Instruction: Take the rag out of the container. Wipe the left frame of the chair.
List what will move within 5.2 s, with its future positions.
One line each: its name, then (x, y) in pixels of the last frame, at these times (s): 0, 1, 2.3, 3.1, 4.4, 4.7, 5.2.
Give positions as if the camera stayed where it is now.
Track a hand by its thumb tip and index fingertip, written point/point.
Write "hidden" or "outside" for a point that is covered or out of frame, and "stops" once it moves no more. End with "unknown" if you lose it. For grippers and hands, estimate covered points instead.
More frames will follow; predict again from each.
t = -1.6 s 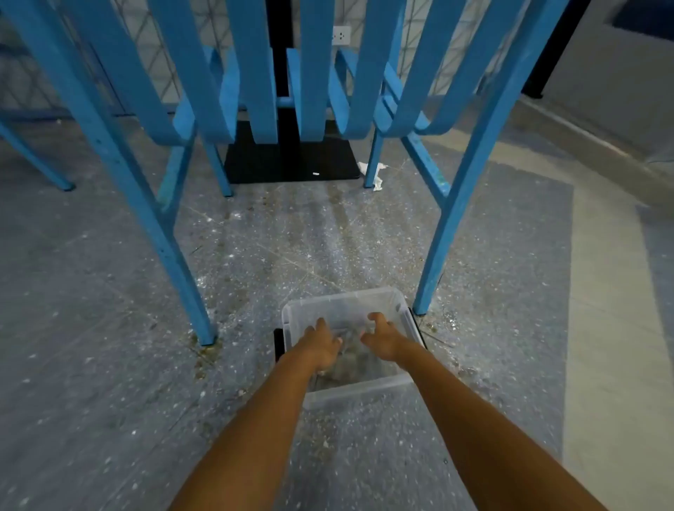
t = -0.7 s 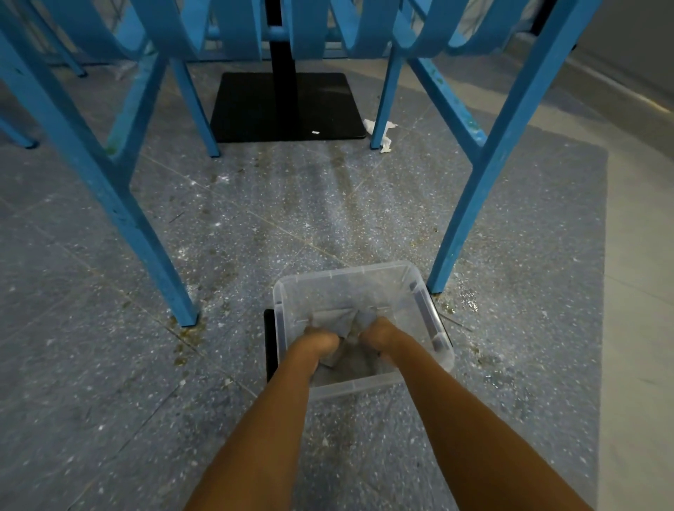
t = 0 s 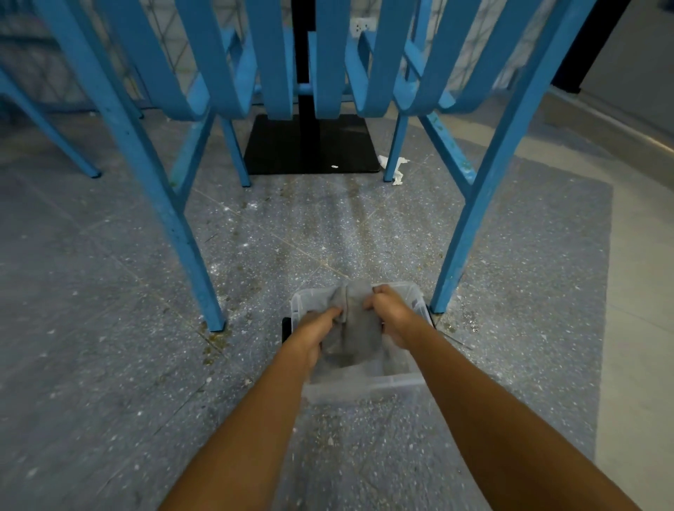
gray cloth rag: (352, 327) (252, 293) (92, 123) (163, 80) (186, 75) (196, 96) (182, 96)
left hand: (340, 307)/(341, 316) (249, 273)/(256, 281) (103, 119)/(119, 118) (170, 74)/(181, 82) (191, 68)/(204, 72) (204, 98)/(214, 94) (188, 96)/(201, 96)
right hand: (367, 306)/(363, 295) (272, 269)/(278, 250) (115, 121)/(143, 114) (120, 121)/(112, 99) (115, 121)/(114, 102) (116, 122)/(124, 107) (117, 120)/(121, 105)

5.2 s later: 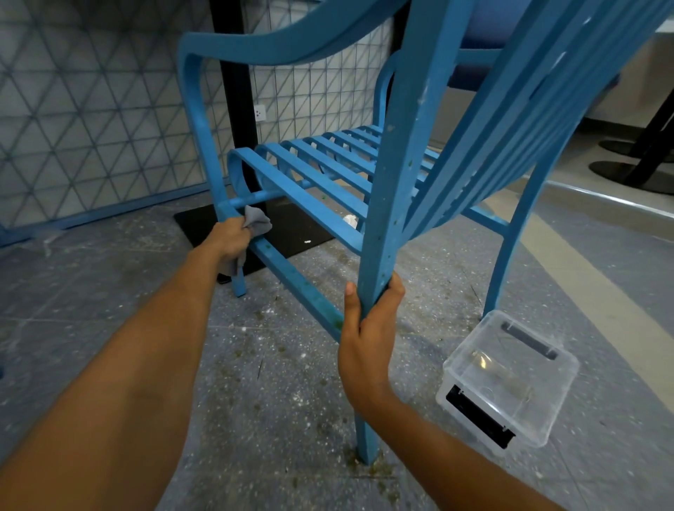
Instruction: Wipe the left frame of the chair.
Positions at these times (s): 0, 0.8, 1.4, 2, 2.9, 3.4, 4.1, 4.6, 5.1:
gray cloth rag: (246, 229) (269, 246) (283, 257) (305, 279) (320, 296) (322, 302) (325, 312) (327, 321) (328, 370)
left hand: (251, 226)/(249, 221) (270, 254)/(272, 244) (293, 262)/(291, 250) (308, 288)/(309, 272) (328, 298)/(327, 299) (336, 301)/(337, 308) (341, 323)/(348, 318) (347, 334)/(350, 337) (337, 350)/(334, 358)
right hand: (347, 282)/(367, 265) (348, 284)/(366, 270) (348, 286)/(367, 283) (349, 287)/(369, 285) (349, 287)/(369, 284) (349, 289)/(369, 287) (352, 292)/(370, 287) (353, 295)/(371, 286) (385, 308)/(393, 279)

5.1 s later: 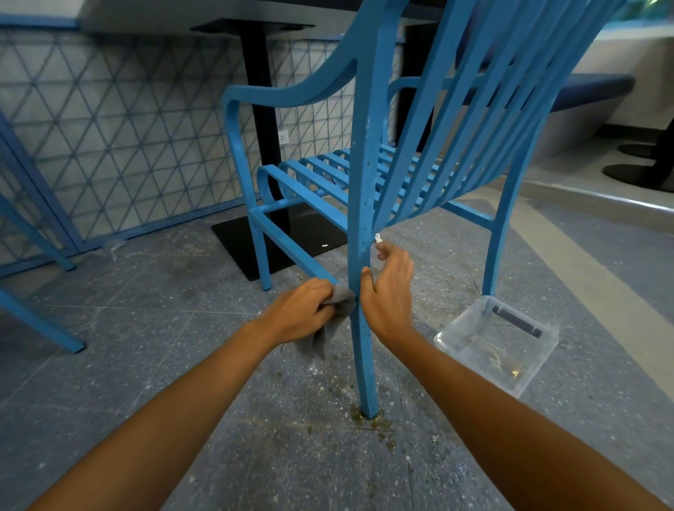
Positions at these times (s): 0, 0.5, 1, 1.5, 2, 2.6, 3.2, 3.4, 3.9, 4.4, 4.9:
gray cloth rag: (327, 315) (351, 308) (391, 287) (388, 259) (401, 142) (394, 94) (391, 138) (385, 157) (371, 219) (365, 212) (370, 250)
left hand: (334, 302)/(332, 307) (356, 289)/(364, 276) (331, 258)/(333, 247) (335, 310)/(348, 279) (337, 311)/(348, 284) (338, 314)/(350, 287) (339, 319)/(349, 282) (338, 319)/(349, 284) (342, 321)/(352, 284) (348, 315)/(353, 296) (342, 323)/(351, 283)
right hand: (366, 268)/(372, 248) (338, 308)/(346, 275) (407, 274)/(405, 254) (404, 247)/(400, 229) (416, 137)/(423, 107) (365, 133)/(381, 74) (373, 168)/(385, 108) (363, 175)/(372, 142) (367, 232)/(369, 205) (356, 224)/(362, 198) (374, 259)/(370, 238)

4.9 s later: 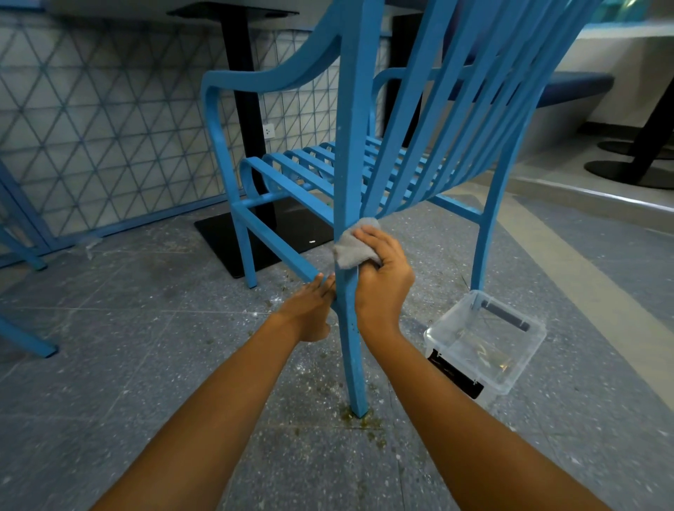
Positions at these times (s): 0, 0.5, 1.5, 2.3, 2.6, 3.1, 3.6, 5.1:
gray cloth rag: (357, 243) (345, 270) (344, 313) (346, 329) (347, 348) (355, 354) (349, 370) (356, 395)
right hand: (362, 253)/(357, 230) (352, 284)/(350, 255) (346, 318)/(350, 296) (350, 336)/(353, 312) (347, 359)/(351, 336) (353, 360)/(361, 338) (346, 384)/(351, 360) (357, 400)/(361, 379)

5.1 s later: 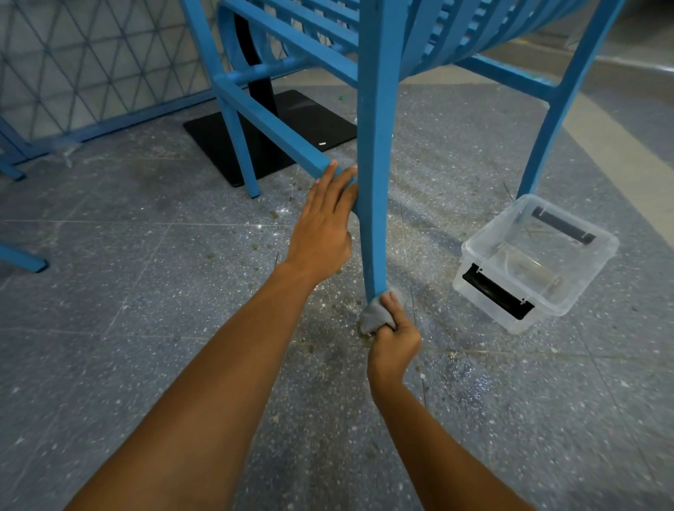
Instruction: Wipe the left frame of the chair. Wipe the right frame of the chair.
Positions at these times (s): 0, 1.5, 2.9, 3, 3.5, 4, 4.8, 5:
gray cloth rag: (378, 314) (378, 332) (540, 241) (566, 223) outside outside outside outside
left hand: (343, 226)/(355, 173) (344, 226)/(354, 174) (521, 255)/(525, 227) (554, 233)/(552, 217) outside outside outside outside
right hand: (380, 319)/(385, 297) (384, 333)/(383, 319) (538, 219)/(539, 220) (569, 200)/(569, 196) outside outside outside outside

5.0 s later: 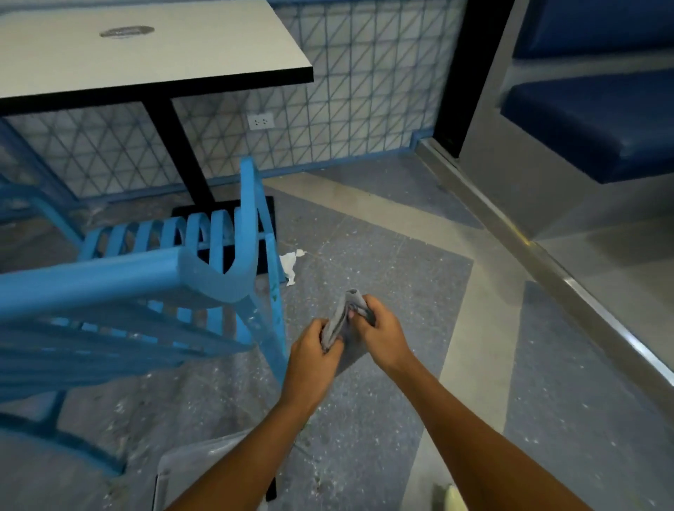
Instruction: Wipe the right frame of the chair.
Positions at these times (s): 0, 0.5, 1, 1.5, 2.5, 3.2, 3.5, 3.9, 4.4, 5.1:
gray cloth rag: (348, 327) (323, 296) (306, 317) (302, 299) (271, 248) (265, 249) (264, 246) (266, 258) (267, 269) (272, 287)
left hand: (342, 332)/(340, 334) (324, 304)/(317, 297) (333, 336)/(307, 320) (297, 380)/(264, 375) (290, 370)/(275, 366) stops
right hand: (349, 311)/(347, 314) (324, 287)/(314, 308) (302, 310)/(296, 312) (299, 296)/(294, 295) (274, 254)/(269, 243) (271, 254)/(265, 248) (273, 249)/(267, 245) (273, 263)/(266, 259) (276, 276)/(267, 271) (281, 294)/(268, 285)

